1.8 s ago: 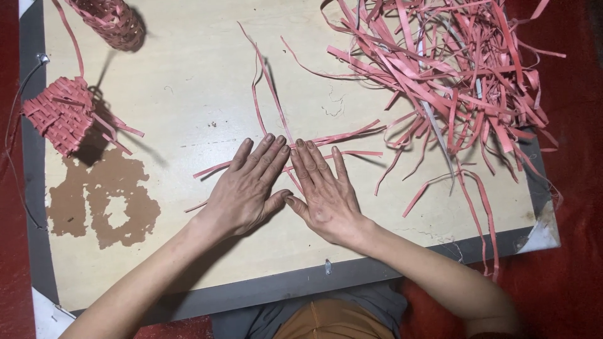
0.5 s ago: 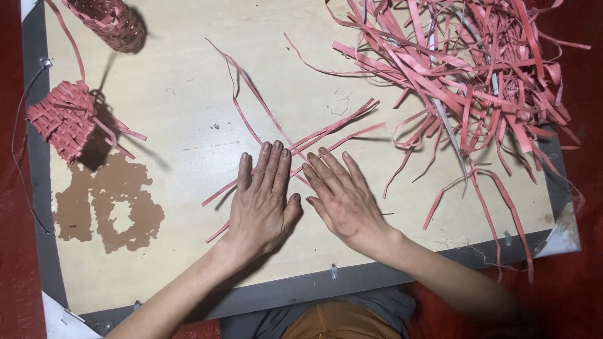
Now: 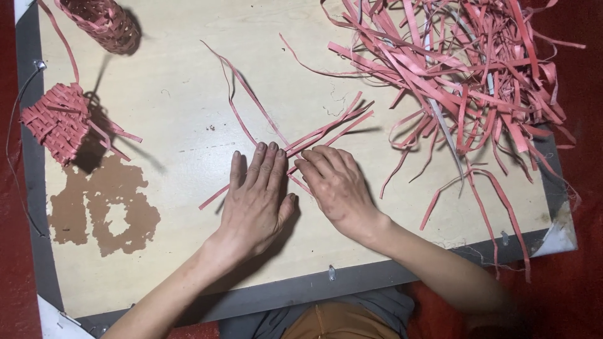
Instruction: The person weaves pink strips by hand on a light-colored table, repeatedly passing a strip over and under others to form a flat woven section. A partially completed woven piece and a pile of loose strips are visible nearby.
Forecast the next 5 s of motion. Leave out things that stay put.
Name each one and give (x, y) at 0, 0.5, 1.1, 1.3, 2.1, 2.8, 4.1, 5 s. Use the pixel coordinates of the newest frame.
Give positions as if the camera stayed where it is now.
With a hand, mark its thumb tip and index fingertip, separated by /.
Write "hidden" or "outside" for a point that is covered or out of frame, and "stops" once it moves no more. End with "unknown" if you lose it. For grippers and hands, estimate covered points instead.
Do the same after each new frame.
pink strip with tapered tip: (280, 135) (280, 135) (280, 135) (280, 135) (280, 135) (277, 161) (248, 182) (259, 170)
flat pink strip: (291, 147) (291, 147) (288, 149) (292, 149) (306, 146) (303, 164) (306, 154) (287, 163)
wavy pink strip: hidden hidden hidden hidden (361, 69) (347, 85) stops
bent thin pink strip: hidden hidden (346, 77) (340, 76) (333, 71) stops
left hand: (293, 198)/(282, 153) (200, 166)/(211, 151) (273, 172)/(270, 171) (275, 178)/(272, 177) (366, 64)/(354, 73) (289, 195)/(289, 184) (251, 165)/(245, 157) (265, 180)/(266, 163)
right hand: (306, 177)/(299, 165) (323, 170)/(323, 161) (385, 100)/(382, 94) (388, 97)/(385, 92) (338, 148)/(329, 131) (315, 184)/(311, 169) (306, 190)/(305, 159) (301, 189)/(294, 168)

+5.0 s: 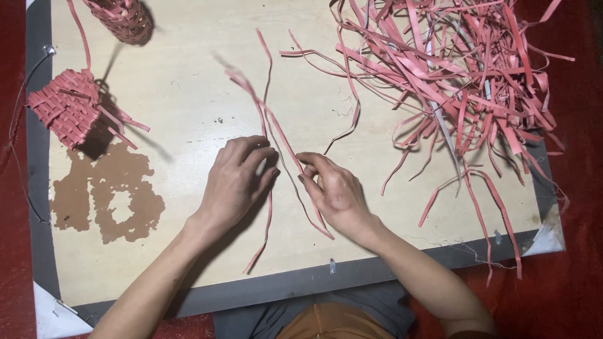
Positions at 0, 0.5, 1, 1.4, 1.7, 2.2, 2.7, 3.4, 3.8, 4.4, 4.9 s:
pink strip with tapered tip: (268, 155) (270, 164) (273, 144) (269, 137) (269, 135) (274, 130) (272, 126) (274, 112) (280, 111) (281, 111) (280, 142)
thin pink strip: (279, 151) (279, 151) (297, 177) (284, 150) (283, 146) (288, 149) (290, 157) (294, 154) (296, 158) (287, 112) (287, 112)
flat pink strip: (292, 153) (298, 151) (307, 148) (310, 140) (307, 138) (305, 138) (305, 137) (302, 143) (303, 143) (306, 147) (301, 141)
left hand: (271, 168)/(272, 152) (275, 165)/(275, 156) (283, 166)/(291, 162) (295, 175)/(288, 160) (301, 175)/(285, 159) (297, 178)/(287, 147) (298, 187)/(286, 140) (306, 181)/(292, 133) (305, 181)/(297, 135) (304, 181)/(299, 133) (259, 167)/(278, 152)
right hand: (305, 178)/(299, 158) (309, 174)/(300, 164) (315, 169)/(313, 162) (314, 170)/(303, 152) (311, 169)/(302, 153) (310, 174)/(301, 155) (317, 178)/(300, 152) (307, 172)/(300, 152) (308, 169)/(300, 154) (316, 185)/(299, 167) (318, 184)/(297, 164)

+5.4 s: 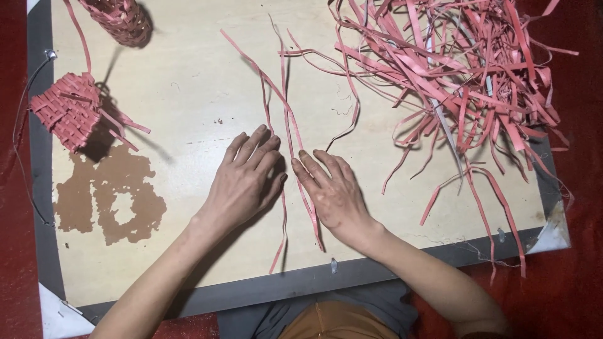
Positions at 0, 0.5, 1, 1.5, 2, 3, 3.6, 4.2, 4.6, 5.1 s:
pink strip with tapered tip: (271, 134) (276, 120) (275, 115) (276, 107) stops
flat pink strip: (301, 146) (301, 146) (301, 146) (301, 146) (301, 146) (294, 132) (294, 150) (300, 146) stops
left hand: (284, 174)/(280, 157) (288, 166)/(293, 140) (290, 170)/(296, 138) (292, 175)/(299, 134) (291, 176)/(302, 142) (290, 175)/(301, 141) (289, 176)/(300, 140) (293, 179)/(297, 125) (277, 147)/(292, 124) (297, 150)/(312, 127)
right hand: (318, 186)/(296, 165) (320, 186)/(296, 165) (319, 187)/(296, 165) (293, 202)/(293, 166) (292, 197)/(294, 165) stops

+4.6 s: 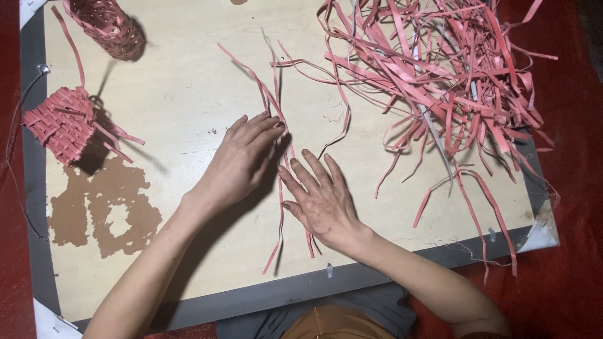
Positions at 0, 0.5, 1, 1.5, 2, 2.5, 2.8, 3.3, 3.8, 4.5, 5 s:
pink strip with tapered tip: (268, 111) (268, 111) (268, 111) (268, 111) (268, 111) (278, 138) (276, 138) (284, 162) stops
left hand: (270, 155)/(284, 132) (290, 158)/(304, 134) (286, 157)/(301, 134) (285, 157)/(301, 133) (271, 175)/(279, 160) (273, 199)/(283, 158) (277, 207)/(282, 152) (276, 208)/(282, 145) (271, 164)/(294, 146) (275, 162)/(297, 150) (274, 163)/(297, 151)
right hand: (282, 203)/(280, 170) (284, 203)/(282, 172) (285, 204)/(282, 171) (282, 244)/(272, 190) (282, 247)/(271, 189) (281, 246)/(270, 190) (281, 248)/(271, 190) (280, 247)/(272, 189) (280, 246)/(272, 190) (279, 249)/(273, 189) (280, 253)/(275, 190)

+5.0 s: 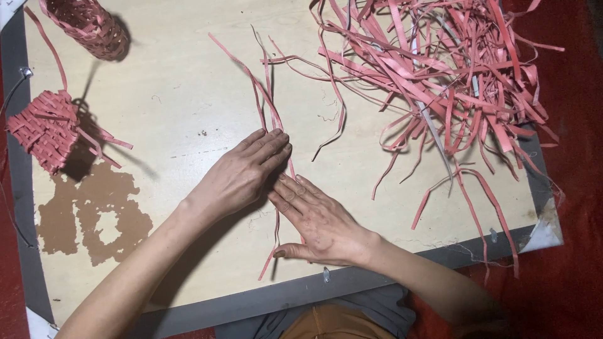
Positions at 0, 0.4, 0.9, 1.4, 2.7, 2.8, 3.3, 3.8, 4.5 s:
wavy pink strip: (335, 87) (335, 87) (335, 87) (335, 87) (335, 87) (335, 87) (312, 81) (201, 165) (219, 194)
left hand: (266, 166)/(290, 153) (259, 164)/(285, 138) (266, 117)/(269, 106) (271, 95)/(273, 99) (255, 62)/(251, 39) (285, 59)/(280, 43) (317, 88)/(308, 95) (208, 180)/(207, 181) (219, 210)/(227, 195)
right hand: (274, 259)/(268, 194) (274, 260)/(265, 192) (274, 262)/(264, 193) (275, 259)/(266, 193) (275, 259)/(268, 194) (277, 257)/(273, 198) (278, 262)/(276, 209) (274, 260)/(267, 197) (271, 256)/(261, 194)

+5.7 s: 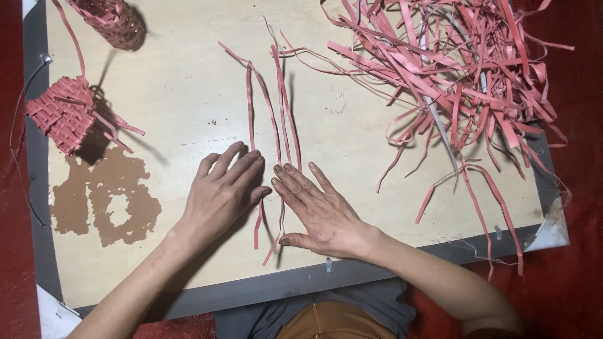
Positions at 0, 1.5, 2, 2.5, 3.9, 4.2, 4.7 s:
wavy pink strip: (253, 151) (265, 159) (270, 163) (270, 163) (280, 169) stops
pile of loose pink strips: (455, 68) (455, 68) (455, 68) (455, 68) (455, 68) (461, 73) (481, 61)
left hand: (268, 187)/(262, 162) (277, 206)/(267, 146) (280, 206)/(272, 144) (280, 205)/(272, 146) (401, 81)/(398, 80) (415, 73)/(410, 67) outside
right hand: (276, 245)/(269, 181) (276, 244)/(266, 184) (277, 246)/(266, 185) (277, 246)/(266, 185) (289, 246)/(284, 193) (291, 252)/(287, 195) (288, 247)/(288, 191)

